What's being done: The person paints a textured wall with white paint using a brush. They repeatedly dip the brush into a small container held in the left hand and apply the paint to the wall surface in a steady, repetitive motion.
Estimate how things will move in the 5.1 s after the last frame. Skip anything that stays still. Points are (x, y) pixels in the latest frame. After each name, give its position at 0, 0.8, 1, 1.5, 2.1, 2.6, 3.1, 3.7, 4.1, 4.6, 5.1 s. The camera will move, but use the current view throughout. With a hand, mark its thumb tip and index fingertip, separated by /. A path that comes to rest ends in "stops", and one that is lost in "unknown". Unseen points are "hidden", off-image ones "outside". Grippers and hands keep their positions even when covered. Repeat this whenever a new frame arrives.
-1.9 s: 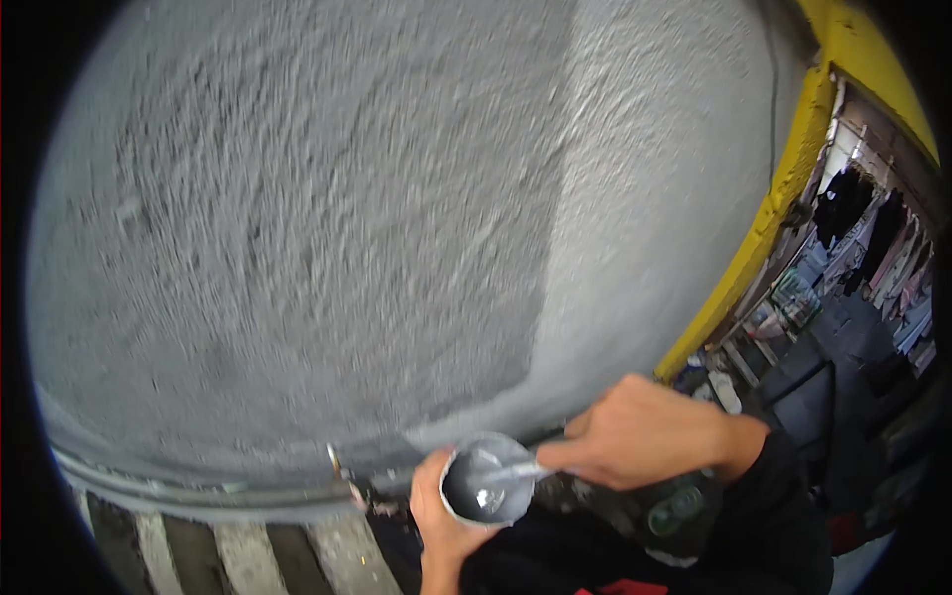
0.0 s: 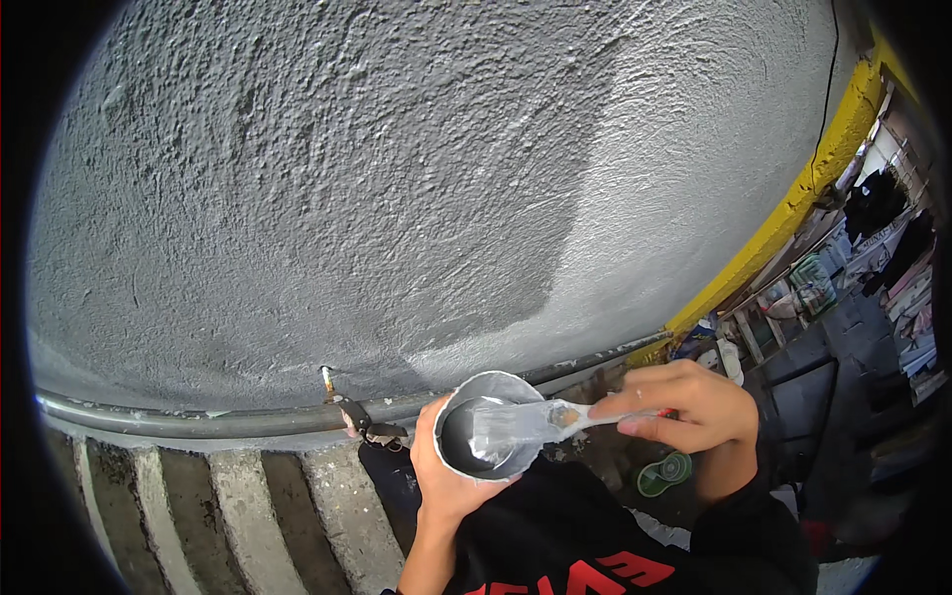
paintbrush with red-tipped handle: (562, 418) (604, 434) (611, 437) (727, 213) hidden hidden hidden hidden hidden hidden hidden
small paint can: (491, 428) (498, 428) (506, 421) (461, 377) hidden hidden hidden hidden hidden hidden hidden
left hand: (523, 459)/(460, 396) (545, 463)/(480, 390) (550, 454)/(484, 385) (511, 428)/(427, 372) unknown
right hand: (623, 432)/(596, 409) (644, 480)/(648, 443) (653, 480)/(655, 447) (740, 289)/(772, 240) unknown

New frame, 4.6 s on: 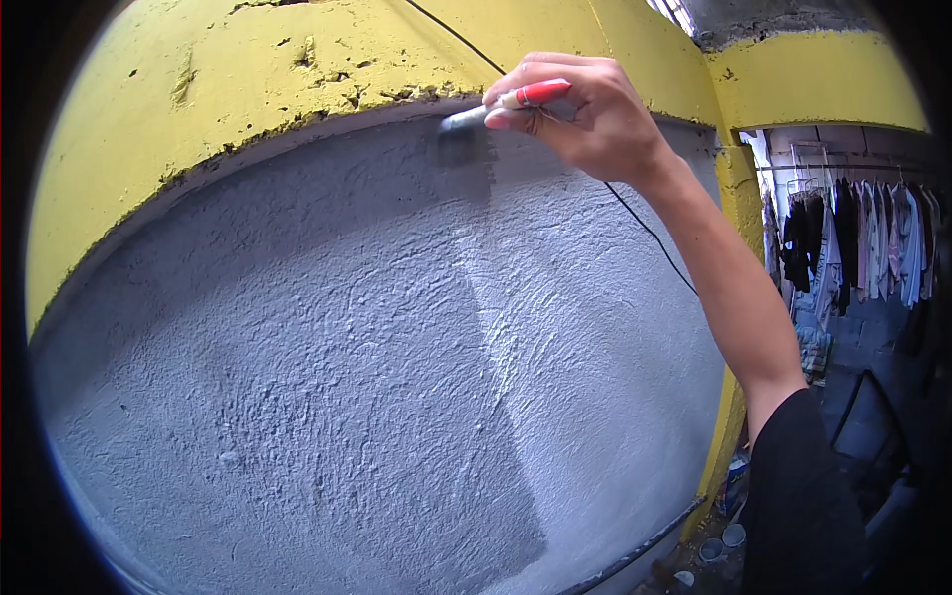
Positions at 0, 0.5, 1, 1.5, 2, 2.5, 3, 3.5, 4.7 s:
paintbrush with red-tipped handle: (491, 116) (525, 221) (538, 278) (524, 223) (533, 305) (516, 231) (525, 263) (533, 296) (491, 137)
right hand: (498, 127)/(489, 115) (537, 239)/(528, 220) (556, 306)/(548, 282) (531, 239)/(532, 222) (544, 331)/(538, 309) (519, 244)/(520, 229) (537, 277)/(535, 260) (548, 321)/(546, 295) (499, 148)/(496, 134)

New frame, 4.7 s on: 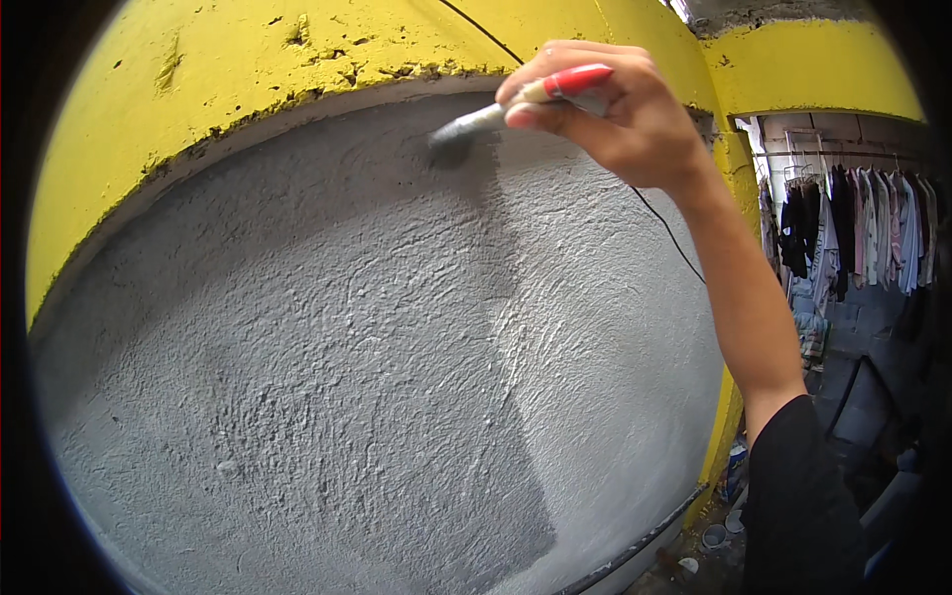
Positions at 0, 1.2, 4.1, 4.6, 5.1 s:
paintbrush with red-tipped handle: (506, 112) (508, 127) (558, 271) (559, 276) (571, 335)
right hand: (515, 124)/(511, 109) (512, 146)/(504, 129) (566, 291)/(565, 277) (574, 303)/(568, 280) (579, 358)/(572, 335)

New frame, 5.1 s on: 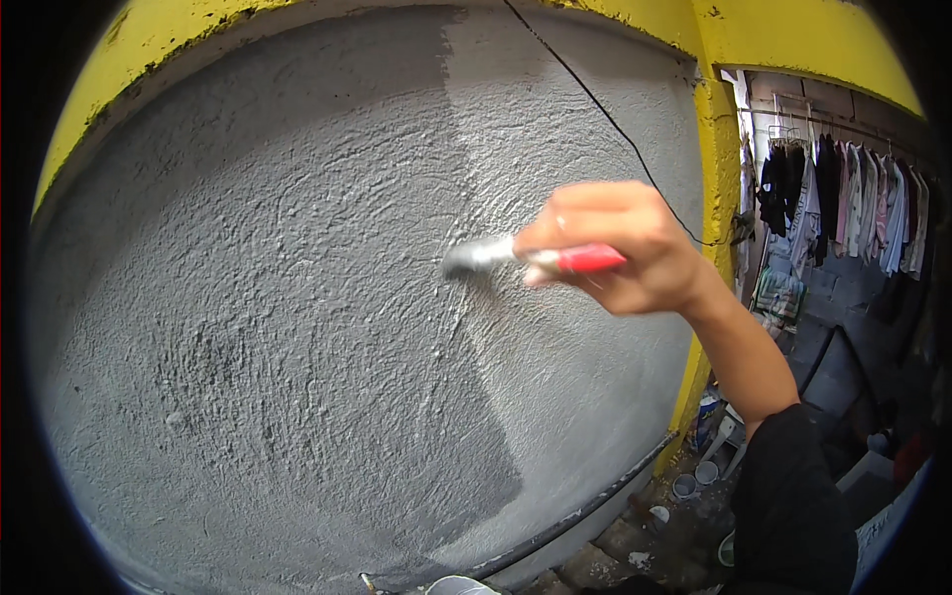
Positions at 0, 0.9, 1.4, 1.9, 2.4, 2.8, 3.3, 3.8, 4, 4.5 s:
paintbrush with red-tipped handle: (524, 251) (609, 518) (529, 542) (532, 526) (544, 526) (567, 520) (563, 313) (557, 390) (532, 314) (528, 348)
small paint can: (461, 588) (520, 570) (529, 568) (533, 565) (528, 555) (519, 548) (474, 567) (468, 570) (472, 572) (467, 582)
left hand: outside/(444, 590) (556, 586)/(483, 551) (548, 570)/(491, 545) (559, 574)/(496, 541) (567, 577)/(503, 537) (558, 565)/(496, 529) (525, 575)/(463, 546) (521, 578)/(458, 551) (522, 580)/(458, 553) (519, 591)/(447, 566)
right hand: (534, 279)/(524, 252) (633, 538)/(619, 508) (543, 555)/(534, 539) (542, 536)/(543, 520) (565, 535)/(549, 524) (600, 540)/(579, 520) (580, 370)/(588, 328) (576, 416)/(566, 389) (539, 349)/(533, 316) (547, 385)/(543, 362)

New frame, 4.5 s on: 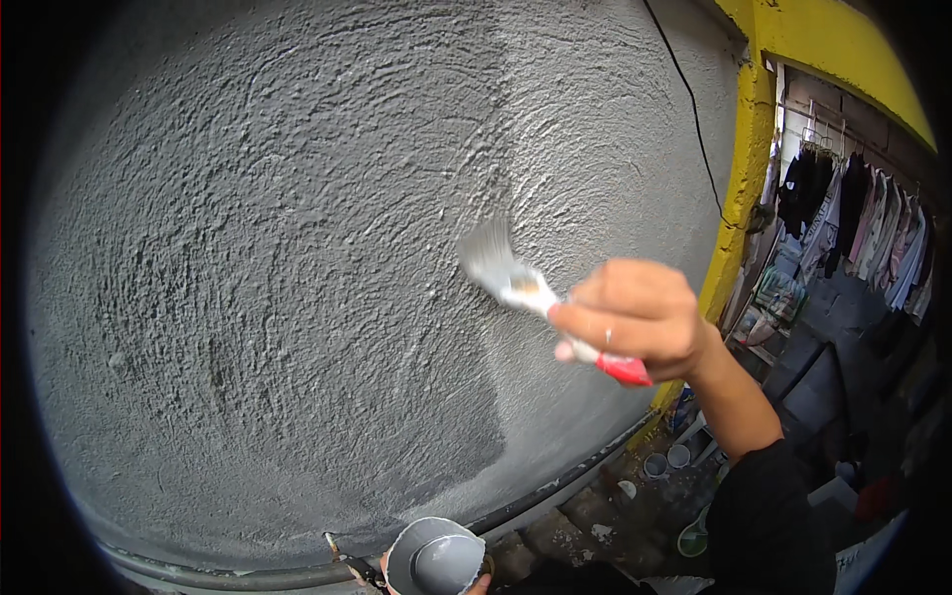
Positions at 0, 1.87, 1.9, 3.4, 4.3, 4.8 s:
paintbrush with red-tipped handle: (543, 302) (550, 293) (537, 302) (544, 356) (550, 334) (542, 413)
small paint can: (436, 559) (421, 571) (421, 570) (422, 571) (426, 574) (429, 576)
left hand: (491, 575)/(415, 539) (475, 583)/(389, 551) (475, 581)/(386, 549) (477, 577)/(398, 542) (486, 574)/(406, 549) (483, 579)/(402, 553)
right hand: (560, 352)/(561, 323) (559, 321)/(576, 295) (550, 336)/(561, 309) (558, 383)/(563, 368) (562, 371)/(567, 351) (555, 435)/(552, 415)

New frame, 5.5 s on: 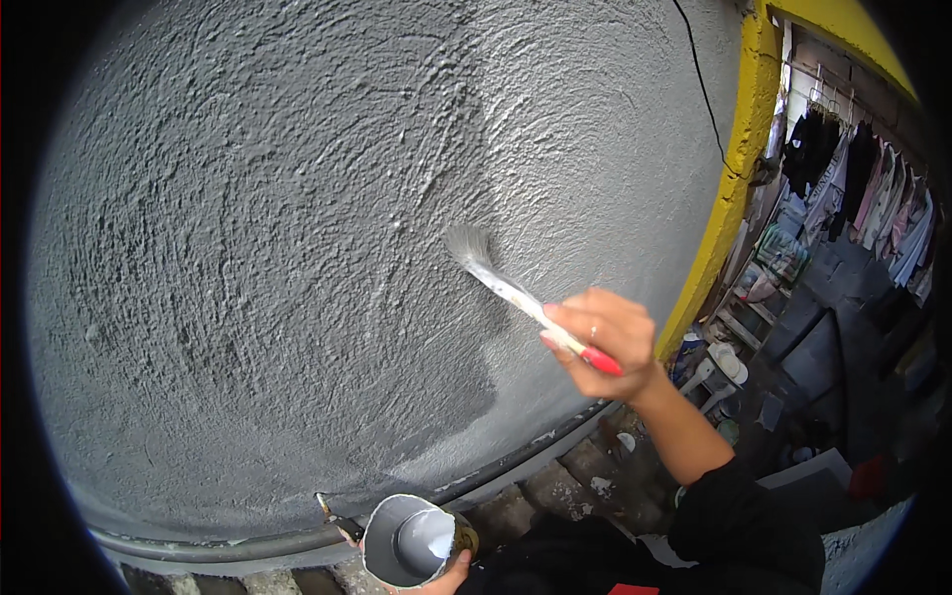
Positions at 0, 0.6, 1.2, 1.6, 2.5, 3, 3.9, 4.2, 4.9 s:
paintbrush with red-tipped handle: (528, 305) (514, 341) (538, 305) (521, 369) (527, 358) (564, 473) (517, 493) (532, 491) (554, 474)
small paint can: (414, 541) (408, 548) (403, 554) (402, 543) (415, 544) (481, 521) (484, 523) (483, 512) (478, 500)
right hand: (549, 335)/(554, 314) (528, 360)/(536, 345) (549, 310)/(552, 300) (525, 386)/(534, 376) (536, 370)/(541, 360) (582, 453)/(592, 460) (531, 479)/(534, 485) (561, 485)/(549, 481) (581, 478)/(563, 455)

